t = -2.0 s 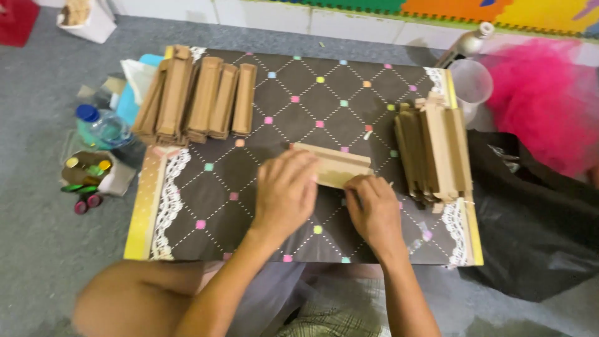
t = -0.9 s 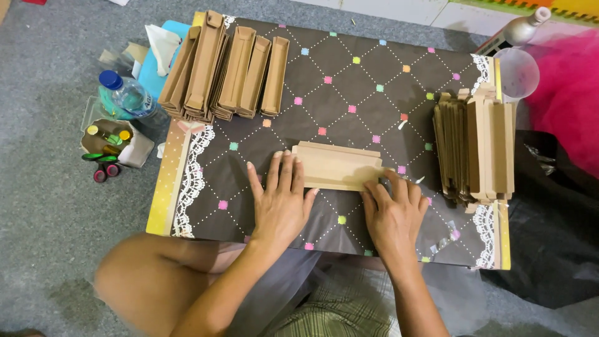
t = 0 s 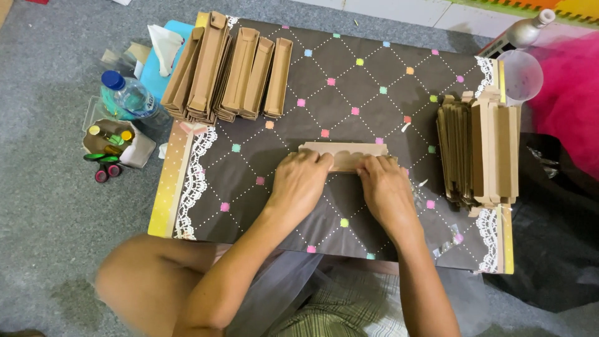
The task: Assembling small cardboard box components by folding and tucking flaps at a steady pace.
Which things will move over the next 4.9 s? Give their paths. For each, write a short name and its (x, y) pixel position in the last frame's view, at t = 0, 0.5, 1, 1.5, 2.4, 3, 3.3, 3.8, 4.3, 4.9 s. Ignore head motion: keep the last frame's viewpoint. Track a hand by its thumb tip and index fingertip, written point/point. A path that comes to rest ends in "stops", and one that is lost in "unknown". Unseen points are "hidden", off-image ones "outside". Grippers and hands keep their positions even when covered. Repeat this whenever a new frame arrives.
brown cardboard box piece: (343, 158) (345, 156) (345, 152) (347, 155) (342, 145) (339, 145) (338, 143) (341, 148) (344, 154) (340, 155)
left hand: (323, 165)/(322, 168) (330, 158)/(330, 158) (330, 151)/(333, 150) (330, 152)/(339, 136) (331, 155)/(331, 136) (334, 164)/(330, 129) (328, 155)/(329, 137) (333, 155)/(332, 152) (333, 160)/(335, 151) (329, 155)/(343, 136)
right hand: (358, 173)/(360, 171) (355, 168)/(356, 160) (358, 161)/(359, 158) (362, 149)/(364, 143) (344, 154)/(354, 142) (345, 162)/(344, 145) (347, 156)/(346, 152) (351, 150)/(350, 142) (352, 155)/(355, 151) (348, 164)/(349, 160)

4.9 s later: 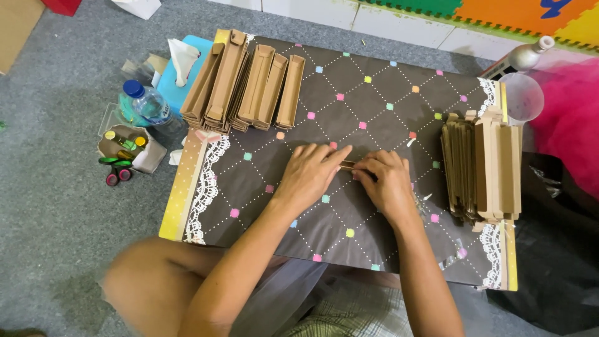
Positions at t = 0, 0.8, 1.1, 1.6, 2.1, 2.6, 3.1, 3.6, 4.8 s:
brown cardboard box piece: (347, 166) (345, 176) (344, 188) (343, 198) (344, 202) (344, 204) (345, 205) (357, 196) (348, 175)
left hand: (337, 165)/(351, 148) (342, 192)/(351, 160) (345, 179)/(348, 164) (341, 185)/(349, 155) (341, 185)/(343, 148) (343, 190)/(350, 157) (343, 190)/(346, 154) (334, 168)/(340, 149) (346, 188)/(349, 166)
right hand: (355, 175)/(356, 171) (359, 163)/(370, 146) (355, 168)/(361, 148) (356, 167)/(354, 158) (358, 167)/(356, 157) (353, 168)/(355, 163) (352, 166)/(353, 161) (341, 181)/(349, 151) (360, 165)/(369, 151)

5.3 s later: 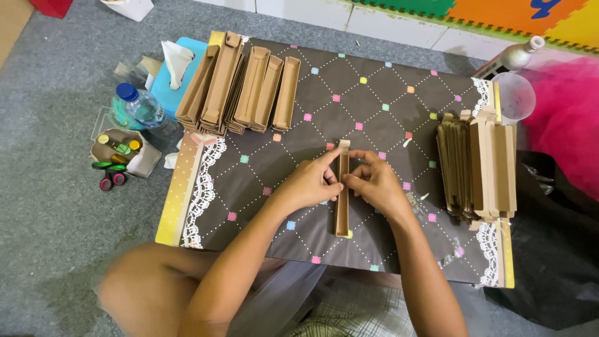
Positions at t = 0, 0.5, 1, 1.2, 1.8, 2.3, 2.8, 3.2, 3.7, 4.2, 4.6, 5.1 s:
brown cardboard box piece: (343, 192) (344, 196) (345, 201) (345, 202) (345, 204) (348, 204) (367, 179) (344, 168) (346, 167) (345, 166) (332, 149) (345, 149)
left hand: (337, 192)/(341, 150) (339, 191)/(334, 149) (337, 192)/(338, 160) (337, 192)/(340, 161) (339, 193)/(340, 162) (339, 192)/(342, 159) (332, 175)/(345, 150) (336, 175)/(334, 173) (339, 174)/(339, 172) (334, 170)/(337, 169) (328, 167)/(337, 163) (341, 181)/(336, 166)
right hand: (347, 181)/(350, 157) (350, 172)/(357, 147) (356, 169)/(350, 160) (351, 167)/(349, 161) (347, 168)/(348, 166) (345, 170)/(347, 157) (343, 180)/(344, 163) (345, 178)/(346, 173) (347, 178)/(348, 174) (348, 179)/(354, 175) (348, 190)/(347, 185) (348, 185)/(348, 173)

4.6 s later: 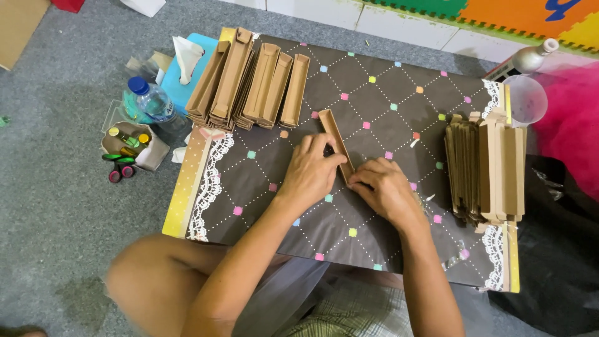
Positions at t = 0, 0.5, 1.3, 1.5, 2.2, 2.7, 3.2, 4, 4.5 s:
brown cardboard box piece: (337, 147) (349, 147) (351, 166) (347, 163) (316, 103) (295, 78) (295, 85) stops
brown cardboard box piece: (503, 169) (503, 169) (503, 169) (503, 169) (503, 169) (503, 169) (506, 156) (365, 156) (360, 159)
left hand: (333, 165)/(341, 161) (345, 179)/(341, 164) (336, 172)/(336, 170) (325, 165)/(326, 166) (296, 136)/(302, 125) (295, 102)/(292, 104) (349, 147)/(344, 133) (340, 176)/(343, 175) (344, 166)/(340, 167)
right hand: (352, 189)/(351, 183) (352, 183)/(353, 171) (353, 176)/(355, 171) (359, 176)/(364, 170) (364, 165)/(375, 147) (366, 160)/(375, 154) (465, 174)/(493, 161) (369, 181)/(370, 179) (374, 177)/(373, 174)

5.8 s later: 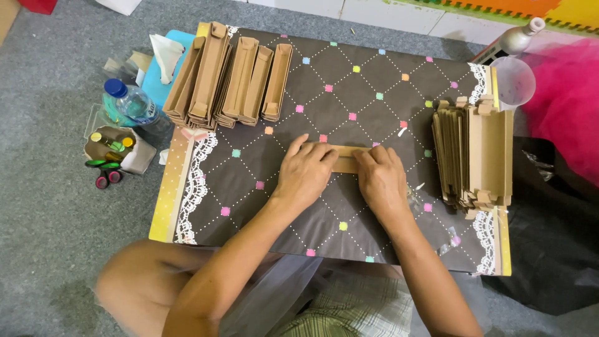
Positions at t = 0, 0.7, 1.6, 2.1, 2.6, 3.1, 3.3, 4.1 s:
brown cardboard box piece: (344, 159) (344, 152) (346, 151) (349, 154) (347, 159) (342, 158) (343, 159) (345, 179)
left hand: (330, 161)/(335, 152) (335, 172)/(332, 141) (325, 158)/(329, 154) (330, 163)/(334, 159) (335, 166)/(334, 161) (331, 162)/(334, 145) (331, 166)/(332, 157) (342, 165)/(346, 153)
right hand: (359, 159)/(355, 156) (343, 165)/(358, 142) (412, 141)/(405, 132) (371, 150)/(374, 140) (358, 161)/(360, 155) (351, 170)/(356, 159) (350, 167)/(353, 162) (354, 159)/(358, 142)

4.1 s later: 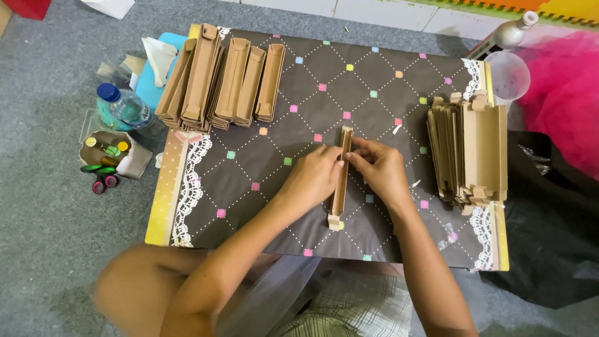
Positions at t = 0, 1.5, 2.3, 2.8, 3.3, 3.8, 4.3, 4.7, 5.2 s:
brown cardboard box piece: (341, 179) (345, 184) (349, 187) (349, 188) (351, 186) (355, 185) (360, 164) (362, 166) (364, 166)
left hand: (337, 165)/(341, 153) (338, 163)/(340, 135) (338, 166)/(340, 137) (339, 168)/(341, 138) (340, 169)/(342, 137) (334, 156)/(338, 137) (332, 146)/(330, 142) (330, 147)/(328, 145) (322, 145)/(331, 143)
right hand: (350, 159)/(353, 142) (350, 159)/(357, 138) (348, 142)/(350, 138) (348, 143)/(349, 141) (353, 141)/(351, 137) (343, 175)/(348, 151) (351, 171)/(343, 150) (348, 171)/(338, 153) (349, 169)/(337, 154)

